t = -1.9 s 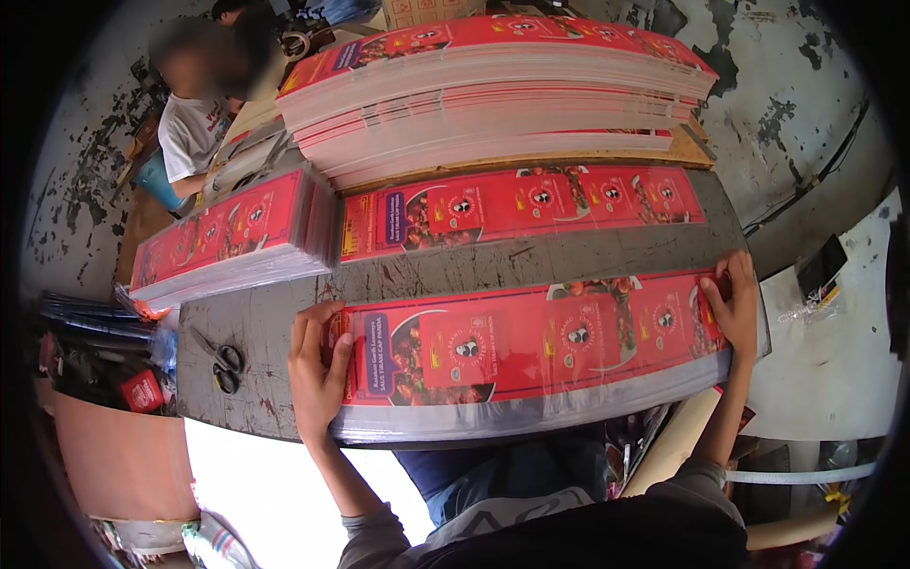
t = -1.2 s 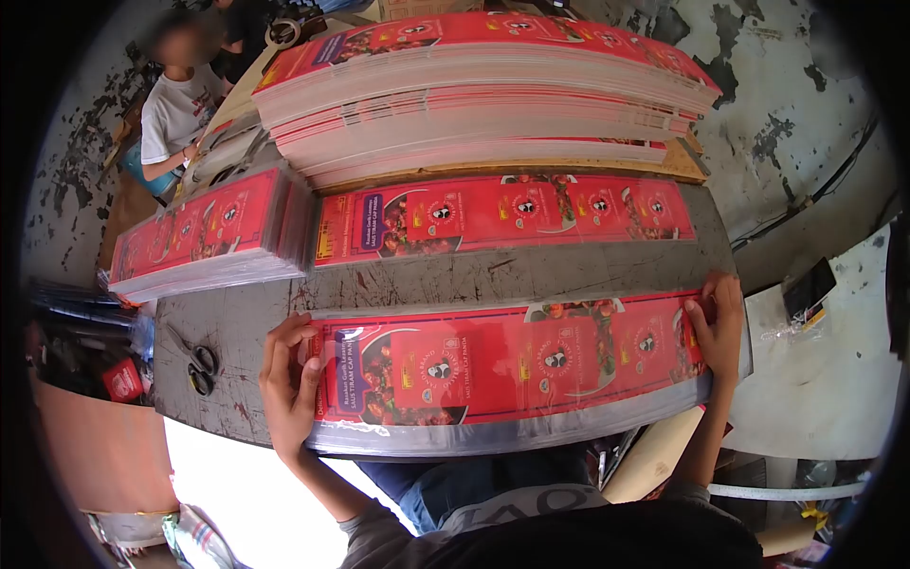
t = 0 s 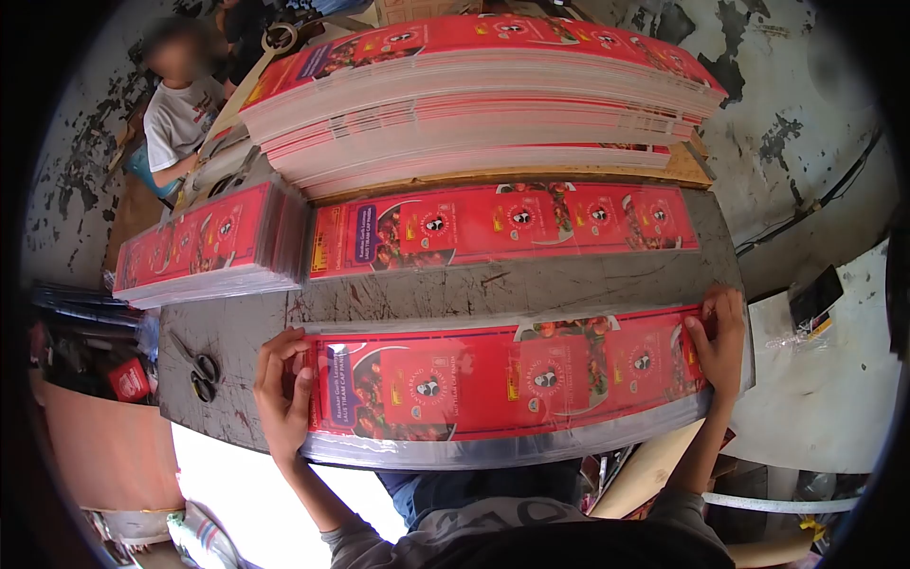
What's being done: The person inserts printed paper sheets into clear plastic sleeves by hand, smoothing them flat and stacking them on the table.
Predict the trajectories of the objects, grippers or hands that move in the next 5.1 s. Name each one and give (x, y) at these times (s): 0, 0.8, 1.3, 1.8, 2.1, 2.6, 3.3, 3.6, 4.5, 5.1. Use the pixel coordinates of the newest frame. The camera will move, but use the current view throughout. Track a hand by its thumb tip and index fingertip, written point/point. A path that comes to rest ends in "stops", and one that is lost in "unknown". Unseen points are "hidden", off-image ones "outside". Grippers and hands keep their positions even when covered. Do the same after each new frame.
red printed sheet in clear plastic sleeve: (506, 378) (497, 381) (492, 380) (492, 378) (490, 382) (493, 379) (497, 381) (498, 363) (495, 358) (497, 375)
left hand: (310, 365)/(306, 346) (300, 361)/(301, 342) (299, 361)/(301, 344) (299, 363)/(301, 342) (297, 362)/(298, 340) (301, 360)/(299, 342) (309, 361)/(292, 339) (292, 331)/(285, 327) (297, 318)/(290, 317) (296, 323)/(291, 322)
right hand: (688, 319)/(710, 313) (686, 317)/(707, 314) (687, 316)/(707, 312) (688, 313)/(706, 311) (688, 314)/(706, 314) (689, 315)/(707, 314) (710, 320)/(723, 311) (712, 303)/(724, 292) (710, 289)/(717, 283) (707, 287)/(718, 287)

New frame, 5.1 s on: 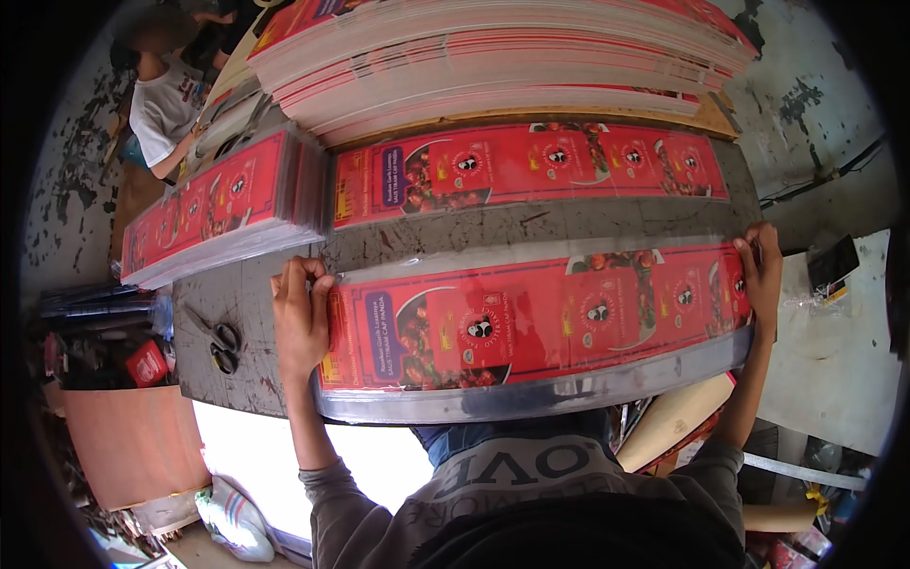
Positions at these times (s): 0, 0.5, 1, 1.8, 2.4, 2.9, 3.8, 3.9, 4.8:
red printed sheet in clear plastic sleeve: (545, 319) (546, 319) (544, 320) (546, 329) (547, 335) (537, 354) stops
left hand: (324, 277)/(318, 276) (335, 281)/(327, 284) (332, 281)/(328, 285) (336, 287)/(330, 290) (337, 374)/(311, 345) (310, 382)/(291, 352) (306, 398)/(280, 356) (302, 396)/(274, 351) (289, 381)/(271, 345)
right hand: (740, 238)/(750, 240) (740, 239)/(751, 239) (740, 237)/(751, 239) (741, 237)/(750, 242) (764, 296)/(766, 292) (784, 298)/(780, 276) (768, 325)/(781, 278) (772, 337)/(784, 280) (832, 344)/(817, 301)

